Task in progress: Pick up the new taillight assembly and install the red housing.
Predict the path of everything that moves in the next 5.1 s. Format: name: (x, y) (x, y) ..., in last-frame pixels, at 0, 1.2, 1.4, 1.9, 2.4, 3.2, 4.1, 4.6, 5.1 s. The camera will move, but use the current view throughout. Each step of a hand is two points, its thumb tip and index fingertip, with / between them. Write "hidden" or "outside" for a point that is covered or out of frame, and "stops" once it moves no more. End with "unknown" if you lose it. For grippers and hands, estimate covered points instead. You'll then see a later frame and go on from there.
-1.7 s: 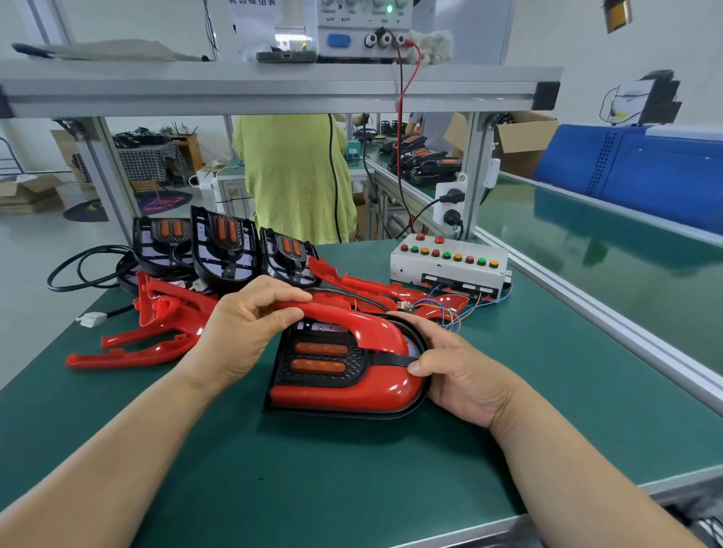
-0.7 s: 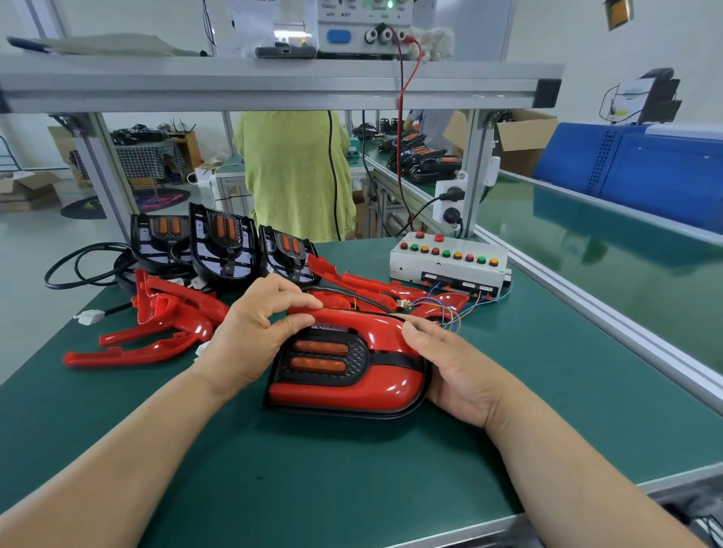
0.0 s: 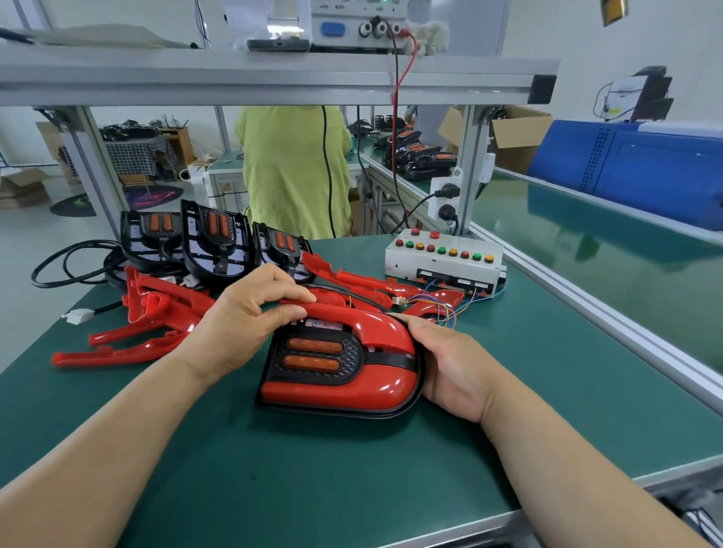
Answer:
left hand: (304, 311)/(317, 300) (307, 322)/(322, 311) (305, 319)/(322, 309) (297, 323)/(305, 302) (307, 319)/(324, 306) (289, 301)/(311, 322) (304, 294)/(321, 311) stops
right hand: (402, 319)/(371, 316) (384, 339)/(371, 322) (386, 335)/(371, 319) stops

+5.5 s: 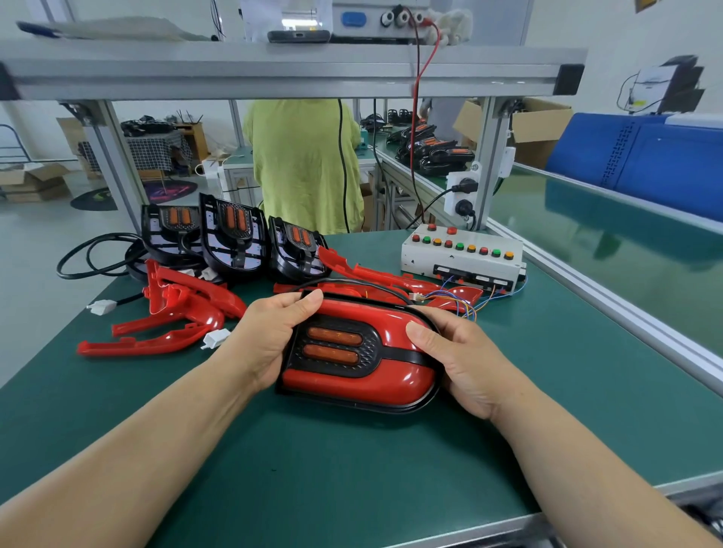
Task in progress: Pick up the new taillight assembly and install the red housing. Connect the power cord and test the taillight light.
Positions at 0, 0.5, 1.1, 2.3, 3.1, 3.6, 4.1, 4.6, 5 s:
black taillight assembly with cable: (358, 349) (358, 352) (362, 350) (365, 353) (362, 365) (371, 361) (380, 355) stops
red U-shaped housing: (399, 365) (398, 367) (401, 364) (406, 364) (407, 377) (413, 368) (422, 362) stops
left hand: (322, 295)/(338, 305) (323, 295)/(331, 302) (316, 298)/(334, 302) (324, 242)/(341, 263) (342, 197)/(351, 202) (234, 231)/(236, 235) (175, 229)/(178, 225) (285, 229)/(290, 288) (370, 262)/(325, 310)
right hand: (405, 327)/(390, 309) (398, 326)/(390, 306) (389, 337)/(393, 304) (405, 335)/(399, 295) (406, 359)/(386, 314) (413, 347)/(397, 313) (418, 341)/(407, 319) (412, 304)/(402, 287) (371, 218)/(365, 216)

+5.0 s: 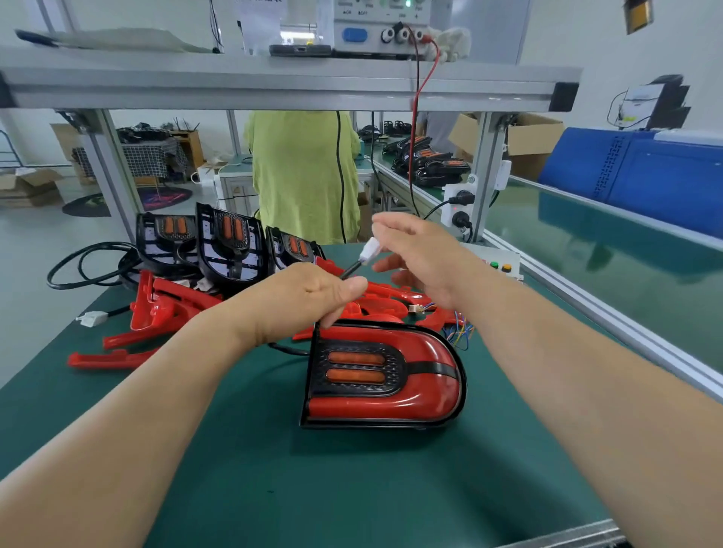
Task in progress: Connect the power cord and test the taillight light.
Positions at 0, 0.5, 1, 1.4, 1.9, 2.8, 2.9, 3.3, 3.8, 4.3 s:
white test connector with colored wires: (416, 308) (416, 308) (416, 308) (417, 308) (397, 296) (394, 300) stops
left hand: (371, 276)/(324, 324) (368, 278)/(366, 236) (328, 265)/(334, 254) (330, 278)/(338, 266) (350, 284)/(360, 282) (375, 304)/(384, 290) (376, 306)/(385, 293) (376, 303)/(386, 292) (376, 304)/(378, 299) (377, 308)/(380, 306)
right hand: (371, 230)/(365, 228) (361, 245)/(373, 263) (417, 294)/(442, 307) (421, 309)/(429, 319) (404, 294)/(401, 295) (397, 304)/(394, 294) (396, 305)/(393, 296) (395, 304)/(393, 292) (392, 309)/(389, 294) (394, 312)/(387, 300)

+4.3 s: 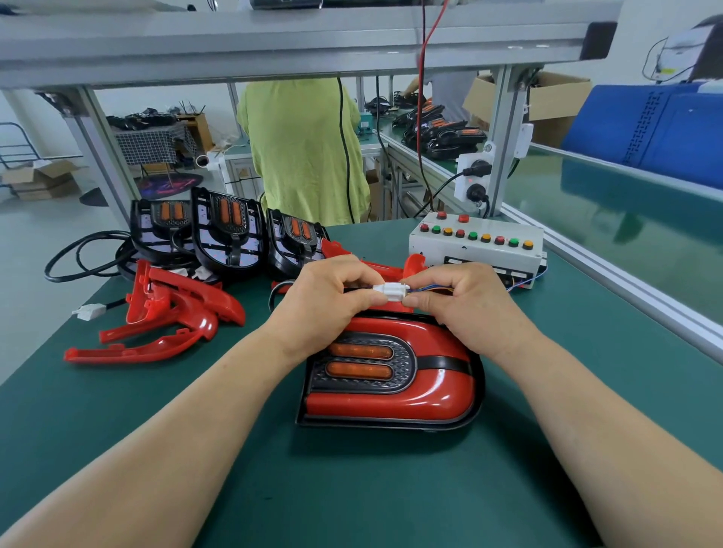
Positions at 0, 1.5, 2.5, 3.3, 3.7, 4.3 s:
white test connector with colored wires: (403, 292) (387, 302) stops
left hand: (383, 295)/(386, 292) (349, 264)/(372, 290) stops
right hand: (402, 298)/(393, 286) (417, 260)/(433, 269) (403, 254)/(421, 259) (403, 255)/(420, 258) (438, 242)/(445, 219) (444, 250)/(463, 224)

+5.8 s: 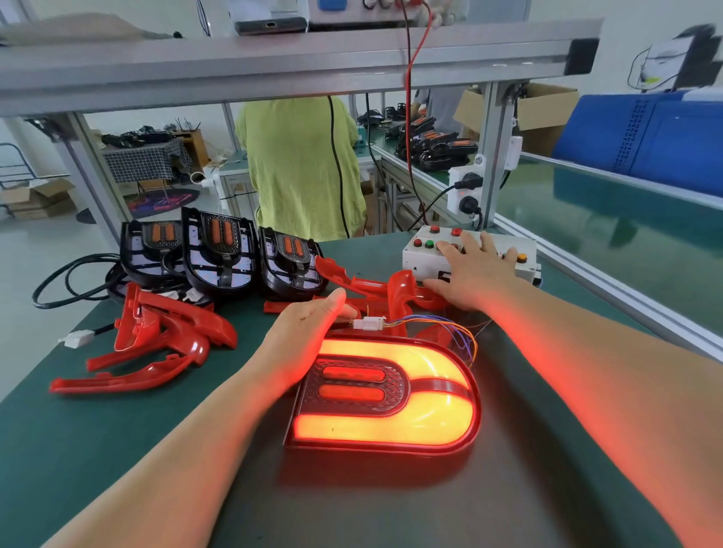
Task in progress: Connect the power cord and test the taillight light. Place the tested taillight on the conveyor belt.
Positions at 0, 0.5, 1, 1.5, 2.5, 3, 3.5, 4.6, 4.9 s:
left hand: (340, 286)/(364, 314) (341, 286)/(361, 317) (342, 288)/(365, 311) (341, 287)/(365, 310) (341, 287)/(361, 316) (341, 287)/(360, 316) (348, 292)/(357, 305) (362, 311)/(369, 301) (370, 314)/(376, 305)
right hand: (420, 277)/(439, 240) (425, 275)/(438, 237) (423, 276)/(439, 239) (423, 278)/(439, 239) (426, 277)/(440, 237) (411, 252)/(421, 233) (367, 284)/(367, 299) (372, 316)/(370, 310) (372, 318)/(372, 315)

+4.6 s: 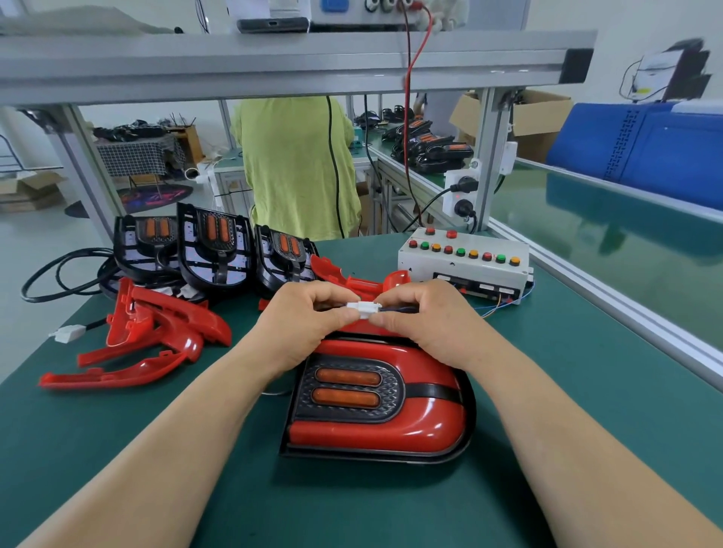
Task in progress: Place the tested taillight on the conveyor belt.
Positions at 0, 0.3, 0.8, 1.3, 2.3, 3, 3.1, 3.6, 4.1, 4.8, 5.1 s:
black taillight assembly with cable: (377, 393) (377, 393) (377, 393) (377, 393) (367, 366) (331, 281) (331, 275) (350, 274) (338, 282) (421, 243) (409, 246)
red U-shaped housing: (424, 404) (424, 404) (424, 404) (424, 404) (415, 366) (358, 250) (355, 243) (377, 242) (364, 244) (461, 227) (445, 220)
white test connector with colored wires: (374, 308) (373, 308) (379, 309) (398, 293) (422, 288) hidden hidden hidden hidden hidden hidden
left hand: (358, 310)/(365, 300) (366, 313)/(372, 304) (369, 315)/(375, 311) (330, 294)/(331, 293) (338, 300)/(336, 320) (267, 246)/(280, 263) (263, 243)/(280, 263) (289, 280)/(309, 264) (296, 293)/(314, 288) (342, 276)/(356, 337) (291, 263)/(327, 298)
right hand: (368, 315)/(366, 309) (368, 318)/(368, 315) (375, 320)/(373, 316) (399, 300)/(401, 298) (426, 283)/(418, 294) (374, 247)/(352, 277) (365, 242)/(341, 264) (396, 255)/(340, 263) (375, 262)/(332, 268) (438, 243)/(407, 232) (433, 242)/(399, 235)

